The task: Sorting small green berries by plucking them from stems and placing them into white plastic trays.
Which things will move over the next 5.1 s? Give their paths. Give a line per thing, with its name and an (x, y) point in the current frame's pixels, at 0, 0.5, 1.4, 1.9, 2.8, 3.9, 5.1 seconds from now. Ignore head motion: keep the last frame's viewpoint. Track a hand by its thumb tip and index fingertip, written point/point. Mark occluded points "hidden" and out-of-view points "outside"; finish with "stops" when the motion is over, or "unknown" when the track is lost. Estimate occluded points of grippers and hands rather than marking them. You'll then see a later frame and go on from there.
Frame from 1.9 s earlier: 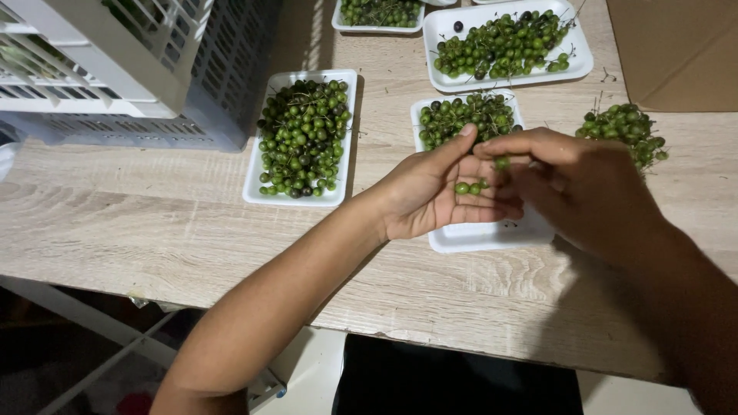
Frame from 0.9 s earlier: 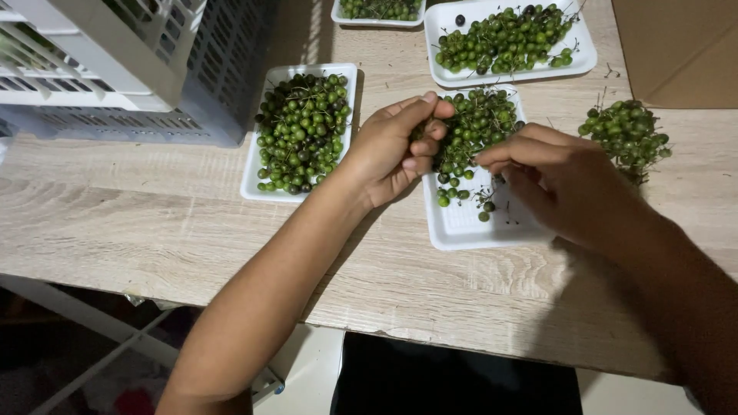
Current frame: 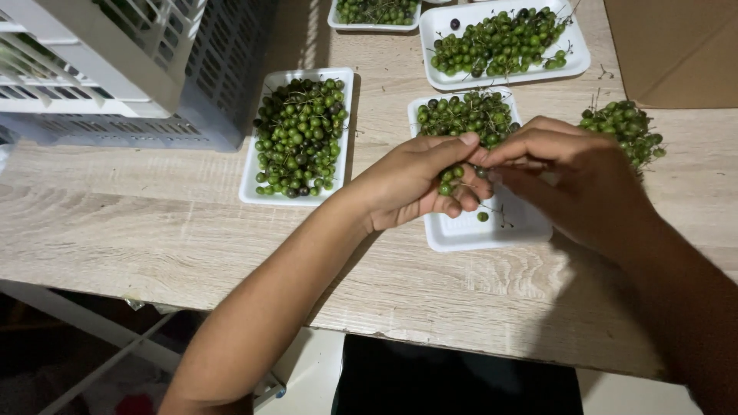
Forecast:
handful of green berries: (450, 180) (436, 163) (434, 162) (434, 162) (429, 153) (447, 164) (428, 148)
green berry: (482, 216) (482, 216) (482, 216) (482, 216) (464, 196) (478, 172) hidden
left hand: (477, 139)/(491, 167) (459, 131)/(471, 135) (454, 133)/(471, 131) (453, 135)/(471, 132) (444, 122)/(464, 120) (461, 134)/(479, 143) (448, 120)/(467, 123)
right hand: (503, 172)/(490, 162) (501, 181)/(499, 192) (656, 105)/(644, 99) (651, 115)/(642, 120) (477, 203)/(470, 193) (480, 182)/(480, 164) (488, 191)/(461, 182)

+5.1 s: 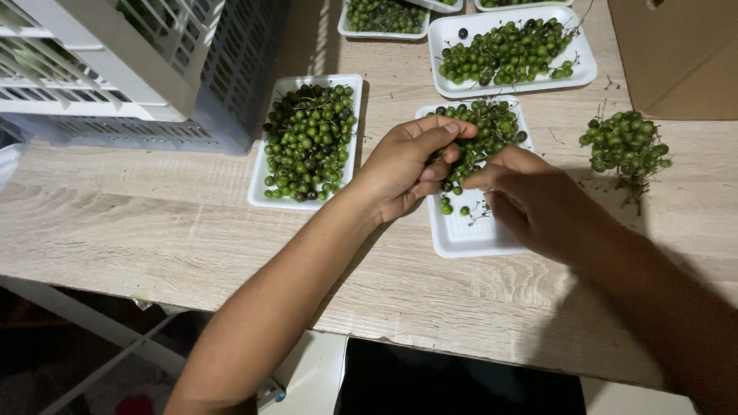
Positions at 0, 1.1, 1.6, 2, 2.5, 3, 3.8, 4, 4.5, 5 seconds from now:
handful of green berries: (436, 156) (459, 189) (423, 140) (426, 144) (428, 147) stops
left hand: (457, 129)/(476, 132) (490, 145)/(504, 181) (432, 118)/(453, 121) (439, 123)/(458, 126) (443, 126)/(462, 129) (442, 127)/(461, 130) (447, 129)/(464, 134) stops
right hand: (495, 199)/(468, 190) (497, 179)/(490, 164) (494, 209)/(458, 181) (481, 196)/(473, 199) (489, 222)/(449, 197) (494, 214)/(458, 199) (485, 192)/(489, 199) (504, 189)/(488, 185) (499, 196)/(478, 188) (496, 203)/(482, 198)

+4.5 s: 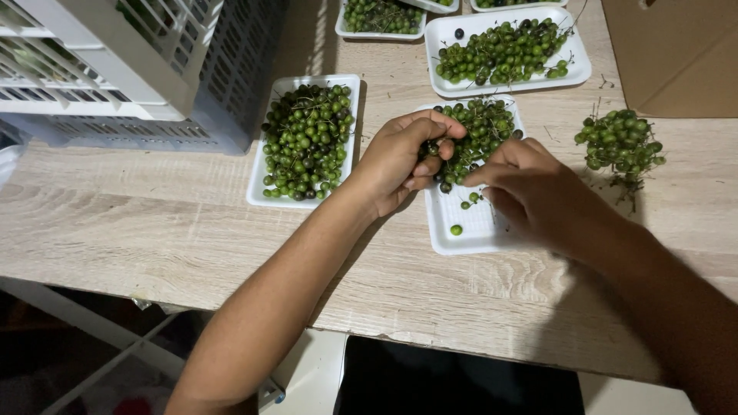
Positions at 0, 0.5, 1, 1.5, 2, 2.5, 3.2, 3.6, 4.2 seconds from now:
handful of green berries: (429, 148) (429, 148) (431, 150) (432, 152) (434, 154) (435, 156) (435, 158) (434, 155) (449, 176)
green berry: (473, 196) (478, 194) (471, 194) (480, 181) (491, 177) (483, 177) (593, 110) (531, 155) (495, 160)
left hand: (442, 127)/(461, 133) (443, 127)/(462, 133) (445, 129)/(462, 135) (447, 130)/(464, 138) (446, 133)/(467, 139) (447, 134)/(467, 141) (448, 138)/(467, 143) (446, 135)/(466, 142) (462, 123)/(487, 167)
right hand: (496, 194)/(476, 186) (494, 201)/(480, 195) (490, 188)/(473, 193) (485, 192)/(474, 185) (494, 187)/(491, 181) (492, 179)/(477, 180) (594, 121)/(595, 103) (537, 169)/(513, 158) (511, 170)/(494, 157)

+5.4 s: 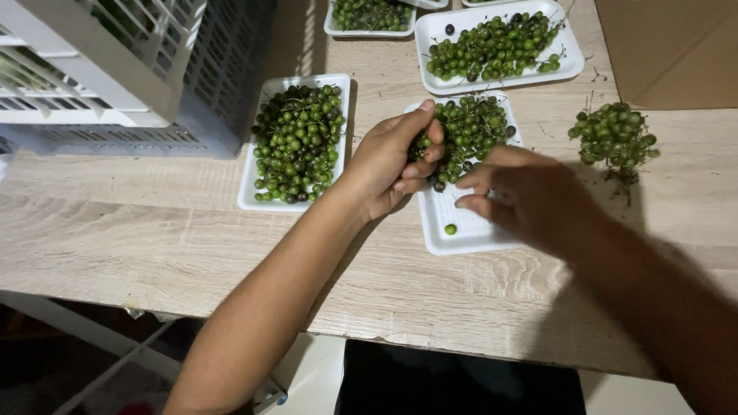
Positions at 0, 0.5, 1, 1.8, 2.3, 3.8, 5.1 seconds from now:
handful of green berries: (420, 145) (418, 144) (419, 142) (421, 143) (449, 188) (413, 143) (414, 148)
dark purple berry: (439, 186) (439, 186) (439, 186) (449, 229) (480, 175) hidden hidden
left hand: (433, 106)/(436, 136) (430, 105)/(436, 134) (431, 104)/(438, 134) (426, 102)/(443, 137) (449, 114)/(486, 194) (430, 108)/(445, 124) (432, 112)/(445, 128)
right hand: (467, 203)/(465, 193) (493, 172)/(481, 162) (483, 200)/(468, 203) (454, 234)/(444, 230) (490, 183)/(482, 164) (513, 159)/(483, 157) (501, 162)/(487, 156)

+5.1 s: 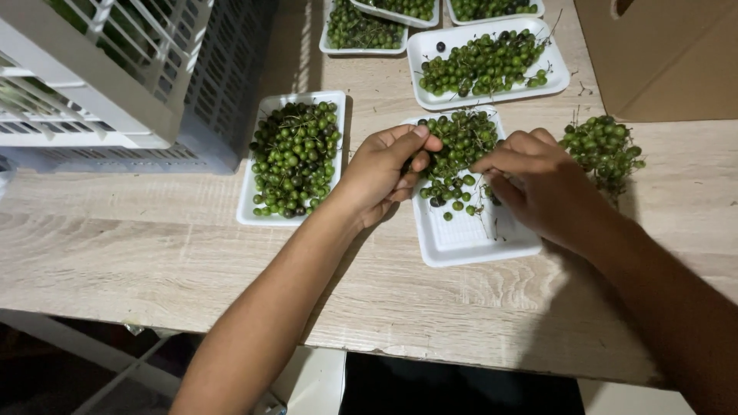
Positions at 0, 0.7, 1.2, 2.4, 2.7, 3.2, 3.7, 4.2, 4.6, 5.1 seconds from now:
handful of green berries: (408, 165) (409, 168) (410, 169) (411, 169) (412, 170) (412, 170) (412, 171) (416, 171) (429, 181) (442, 189)
left hand: (425, 130)/(438, 145) (427, 132)/(439, 148) (426, 132)/(442, 148) (428, 133)/(442, 149) (428, 134)/(442, 151) (428, 133)/(442, 151) (428, 133)/(442, 151) (430, 134)/(446, 153) (437, 132)/(463, 171) (457, 149)/(470, 181)
right hand: (493, 176)/(479, 171) (491, 179)/(475, 172) (491, 182)/(480, 178) (485, 194)/(484, 186) (483, 193)/(474, 181) (482, 194)/(476, 182) (482, 193)/(478, 183) (477, 182)/(481, 173) (479, 182)/(472, 174) (479, 184)/(467, 180)

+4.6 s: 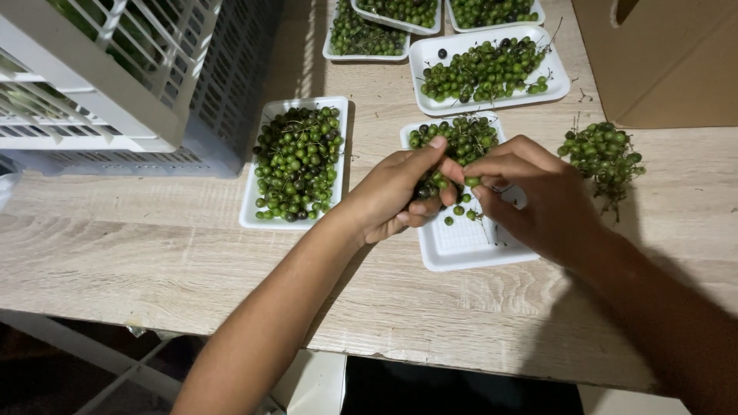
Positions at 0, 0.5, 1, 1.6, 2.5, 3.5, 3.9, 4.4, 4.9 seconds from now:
handful of green berries: (430, 186) (443, 193) (436, 184) (426, 178) (421, 174) (422, 177) (434, 178) (442, 204) (448, 204)
green berry: (472, 181) (455, 187) (452, 174) hidden hidden hidden hidden hidden hidden
green berry with stem: (472, 214) (472, 214) (472, 214) (472, 214) (472, 214) (476, 215) (474, 195) hidden hidden
left hand: (438, 137)/(464, 175) (458, 154)/(470, 186) (448, 146)/(468, 177) (445, 142)/(459, 160) (437, 141)/(453, 156) (444, 147)/(458, 162) (445, 151)/(469, 173) (459, 155)/(463, 199) (466, 158)/(471, 196)
right hand: (479, 187)/(472, 178) (479, 188)/(467, 184) (488, 175)/(476, 170) (477, 198)/(469, 185) (480, 206)/(476, 201) (474, 230)/(468, 216) (478, 202)/(468, 191) (473, 204)/(460, 188) (475, 196)/(474, 190)

